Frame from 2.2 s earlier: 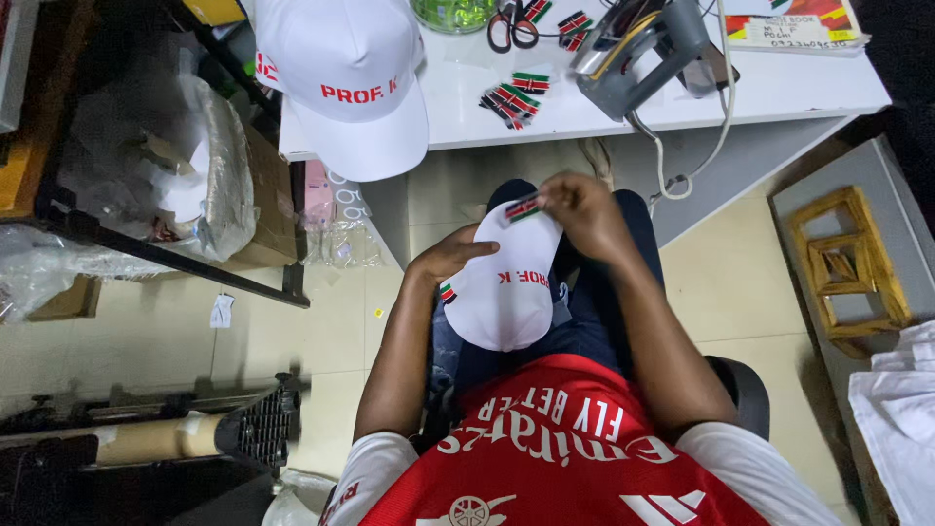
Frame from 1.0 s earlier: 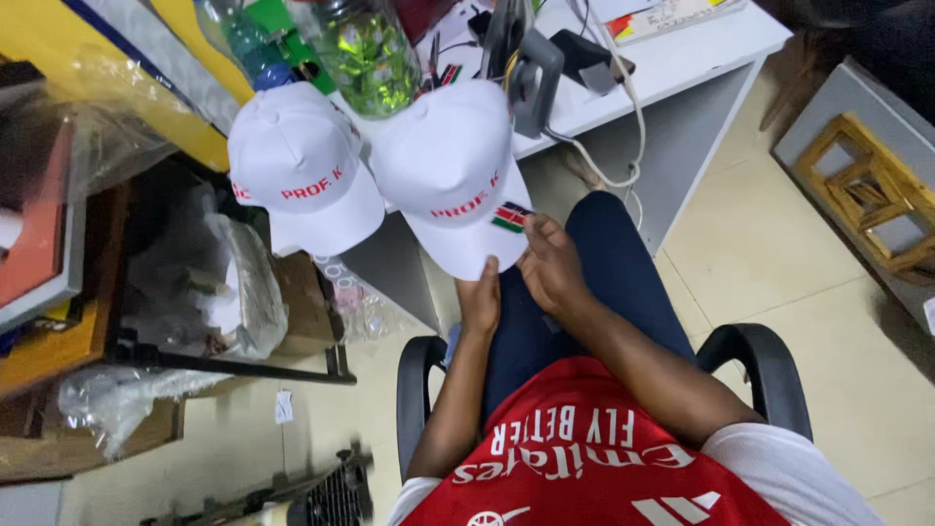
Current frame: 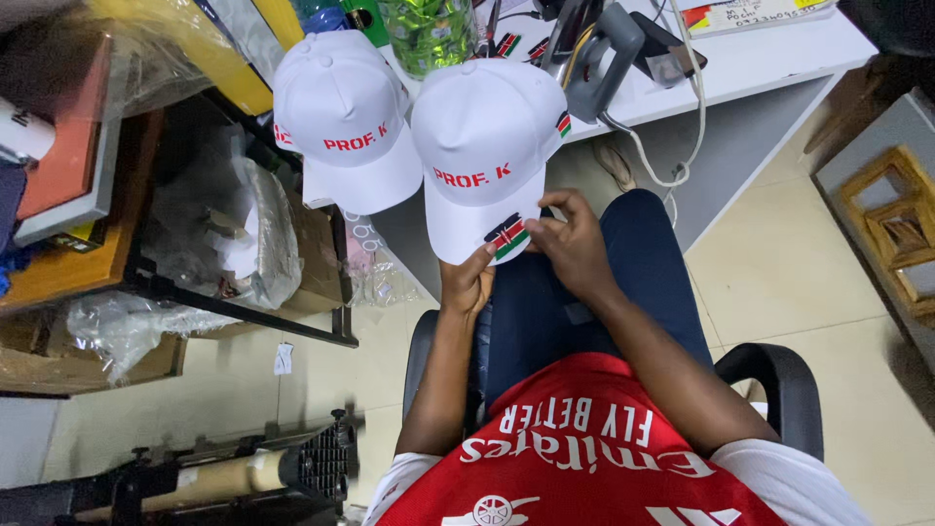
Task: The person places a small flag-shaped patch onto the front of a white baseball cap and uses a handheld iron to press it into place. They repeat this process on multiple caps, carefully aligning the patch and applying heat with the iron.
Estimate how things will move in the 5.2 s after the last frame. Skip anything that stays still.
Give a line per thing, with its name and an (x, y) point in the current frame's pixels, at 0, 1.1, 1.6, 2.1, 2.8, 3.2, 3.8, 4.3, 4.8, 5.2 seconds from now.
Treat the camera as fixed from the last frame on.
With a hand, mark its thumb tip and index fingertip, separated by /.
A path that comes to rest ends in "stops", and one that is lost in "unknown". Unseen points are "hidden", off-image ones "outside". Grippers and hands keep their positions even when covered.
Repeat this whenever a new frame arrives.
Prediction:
left hand: (497, 243)/(467, 204) (484, 242)/(461, 205) (464, 231)/(460, 200) (494, 244)/(469, 204) (491, 247)/(466, 210) (493, 246)/(470, 207) (489, 243)/(469, 206) (489, 246)/(467, 213) (476, 242)/(450, 208) (471, 240)/(444, 207)
right hand: (527, 220)/(535, 205) (512, 232)/(512, 219) (526, 223)/(514, 218) (520, 232)/(516, 220) (522, 231)/(518, 221) (524, 230)/(518, 221) (523, 224)/(517, 221) (521, 227)/(515, 222) (599, 147)/(611, 141) (603, 58)/(616, 56)

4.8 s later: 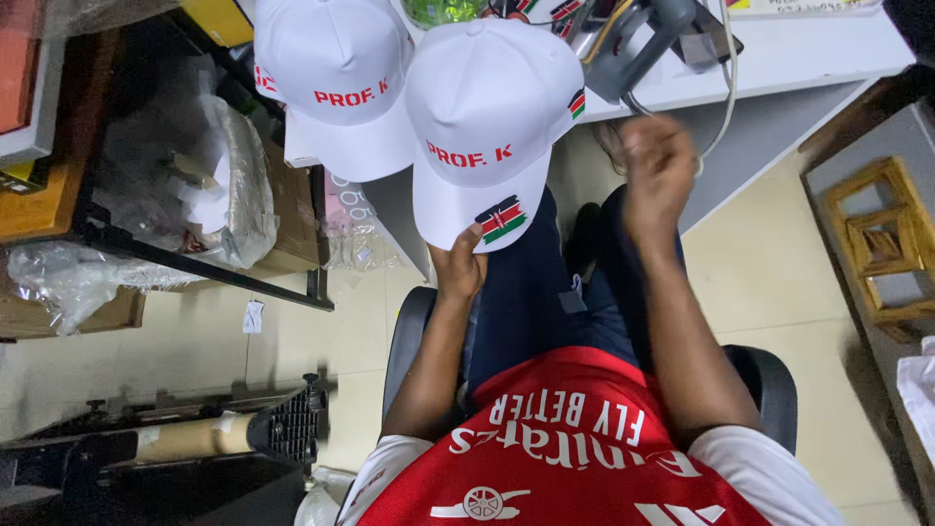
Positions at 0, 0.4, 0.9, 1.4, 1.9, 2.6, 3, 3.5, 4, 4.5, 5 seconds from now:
white baseball cap with red lettering: (485, 131) (478, 131) (468, 132) (468, 135) (480, 129) (486, 104) (489, 107) (485, 110) (475, 106) (462, 104) (455, 102)
Kenyan flag patch: (501, 219) (496, 216) (494, 216) (492, 229) (494, 228) (512, 190) (514, 199) (515, 197) (507, 197) (491, 207) (489, 200)
grey and red clothes iron: (633, 44) (634, 35) (643, 160) (549, 256) (547, 261) (554, 254) (549, 274) (545, 267) (538, 274) (559, 253) (558, 251)
left hand: (481, 224)/(456, 184) (476, 221)/(447, 181) (474, 225)/(447, 182) (482, 228)/(460, 196) (485, 225)/(471, 190) (456, 207)/(479, 166) (440, 206)/(488, 163) (425, 209)/(481, 162) (427, 210)/(473, 162) (454, 220)/(461, 168) (452, 223)/(455, 168)
right hand: (630, 132)/(641, 127) (643, 29)/(657, 29) (660, 174)/(687, 182) (561, 260)/(582, 253) (556, 268)/(576, 258) (559, 261)/(584, 250) (556, 282)/(579, 273) (556, 273)/(577, 269) (545, 281)/(570, 264) (561, 258)/(590, 247) (565, 253)/(590, 246)

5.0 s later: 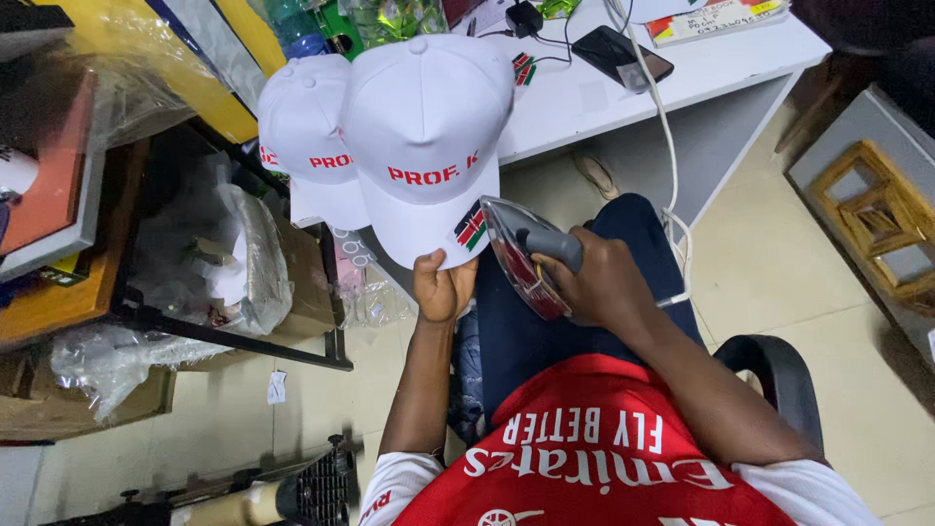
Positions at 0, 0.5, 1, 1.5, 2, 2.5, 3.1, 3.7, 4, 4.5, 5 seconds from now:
grey and red clothes iron: (529, 254) (524, 251) (515, 260) (504, 271) (503, 267) (504, 271) (512, 261) (523, 248) stops
left hand: (440, 253)/(437, 205) (432, 250)/(430, 204) (396, 239)/(434, 189) (392, 238)/(432, 190) (402, 239)/(440, 194) (399, 240)/(435, 191) (401, 241)/(438, 193) (404, 232)/(431, 191) (398, 229)/(434, 188) (409, 227)/(440, 188) (409, 229)/(438, 192)
right hand: (539, 259)/(563, 250) (535, 253)/(557, 249) (526, 266)/(547, 257) (513, 282)/(531, 263) (513, 277)/(531, 260) (518, 280)/(532, 267) (520, 267)/(538, 252) (537, 254)/(558, 245) stops

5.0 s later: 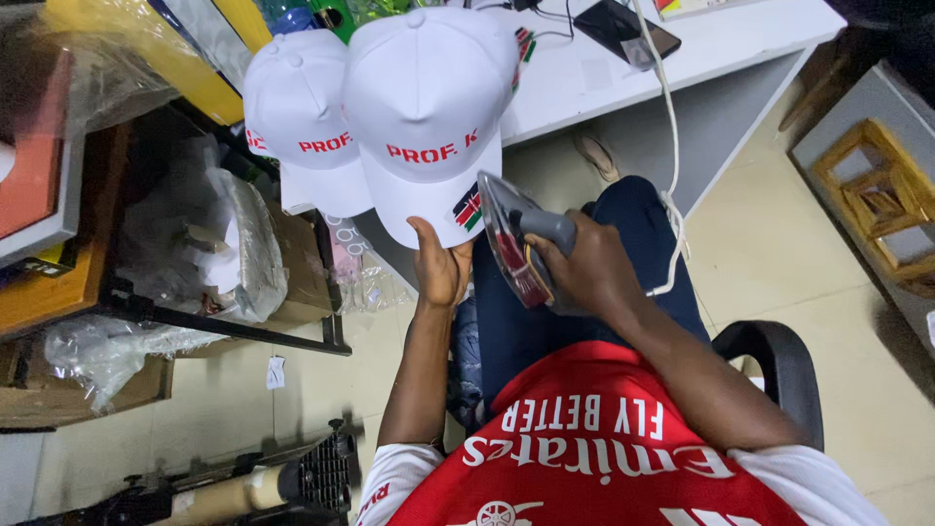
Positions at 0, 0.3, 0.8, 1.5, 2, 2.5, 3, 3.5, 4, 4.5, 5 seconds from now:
white baseball cap with red lettering: (430, 127) (430, 127) (423, 127) (415, 126) (410, 126) (400, 130) (408, 125) (415, 128) (429, 129) (437, 132) (429, 132)
Kenyan flag patch: (469, 209) (467, 212) (461, 212) (457, 206) (451, 207) (447, 206) (450, 206) (458, 208) (459, 218) (474, 204) (470, 202)
grey and red clothes iron: (522, 235) (519, 242) (512, 245) (518, 240) (515, 248) (514, 240) (515, 243) (520, 237) (512, 243) (502, 259) (496, 258)
left hand: (403, 219)/(434, 178) (405, 224)/(434, 189) (404, 218)/(430, 183) (392, 217)/(415, 179) (383, 217)/(405, 179) (377, 220)/(397, 180) (380, 216)/(403, 177) (392, 215)/(413, 178) (401, 216)/(427, 181) (418, 221)/(444, 196) (418, 229)/(446, 211)
right hand: (538, 240)/(560, 237) (536, 246)/(556, 242) (520, 258)/(544, 248) (534, 247)/(556, 238) (523, 259)/(545, 251) (521, 251)/(547, 245) (522, 256)/(548, 247) (529, 244)/(554, 241) (517, 254)/(545, 245) (510, 271)/(531, 256) (508, 271)/(527, 255)

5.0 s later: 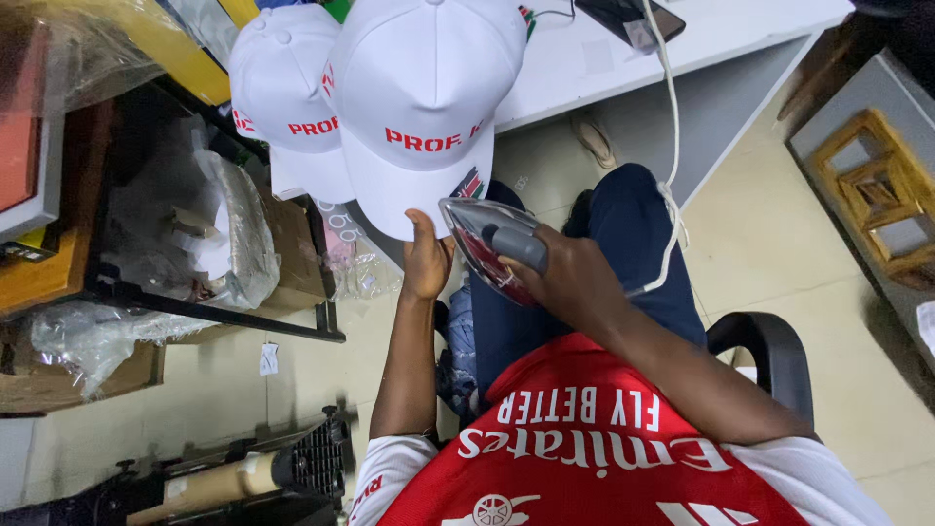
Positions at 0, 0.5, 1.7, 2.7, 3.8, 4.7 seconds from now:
Kenyan flag patch: (467, 188) (464, 189) (468, 187) (455, 204) (469, 184) (458, 192)
grey and red clothes iron: (494, 247) (496, 252) (498, 243) (505, 228) (494, 241) (494, 254)
left hand: (414, 216)/(442, 198) (398, 205)/(435, 178) (398, 208)/(432, 174) (397, 210)/(425, 174) (401, 211)/(431, 179) (389, 217)/(420, 176)
right hand: (506, 261)/(525, 244) (508, 263)/(528, 248) (504, 251)/(521, 234) (518, 240)/(540, 226) (502, 258)/(525, 240) (500, 272)/(521, 251)

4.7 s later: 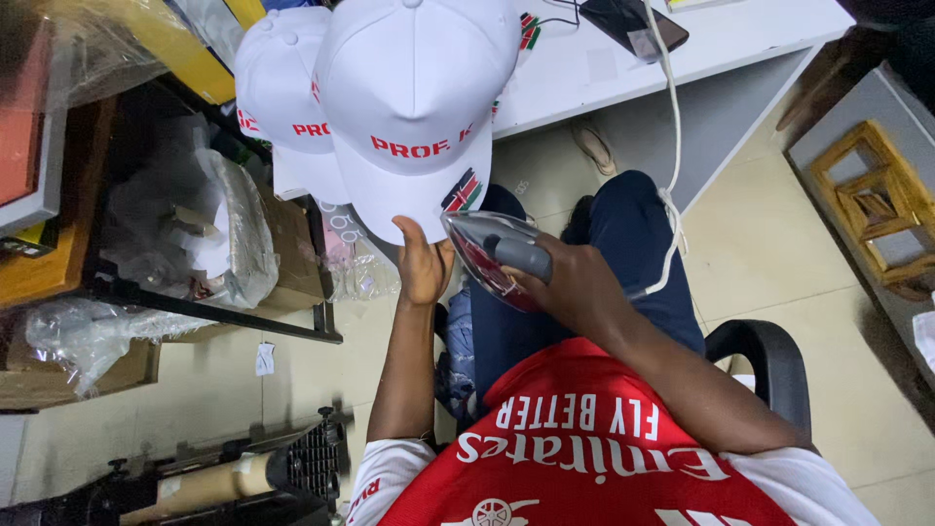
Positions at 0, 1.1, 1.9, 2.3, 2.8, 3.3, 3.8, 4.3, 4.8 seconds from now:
white baseball cap with red lettering: (415, 118) (422, 120) (434, 118) (429, 116) (433, 119) (423, 116) (404, 114) (387, 112) (388, 122)
Kenyan flag patch: (462, 194) (459, 206) (459, 210) (463, 196) (474, 187) (465, 191) (453, 189) (441, 192) (457, 191)
grey and red clothes iron: (497, 256) (515, 223) (513, 236) (505, 245) (499, 241) (493, 251) (492, 253) (525, 238) (516, 234)
left hand: (392, 217)/(424, 178) (390, 213)/(417, 174) (394, 215)/(425, 179) (397, 208)/(426, 172) (408, 214)/(437, 184) (397, 214)/(433, 184) (385, 209)/(421, 168) (369, 208)/(407, 159) (406, 226)/(435, 181)
right hand: (503, 274)/(523, 254) (526, 234)/(549, 229) (518, 249)/(542, 244) (509, 262)/(533, 247) (506, 256)/(530, 238) (502, 266)/(522, 247) (501, 261)/(522, 242) (537, 248)/(558, 232) (529, 234)/(549, 235)

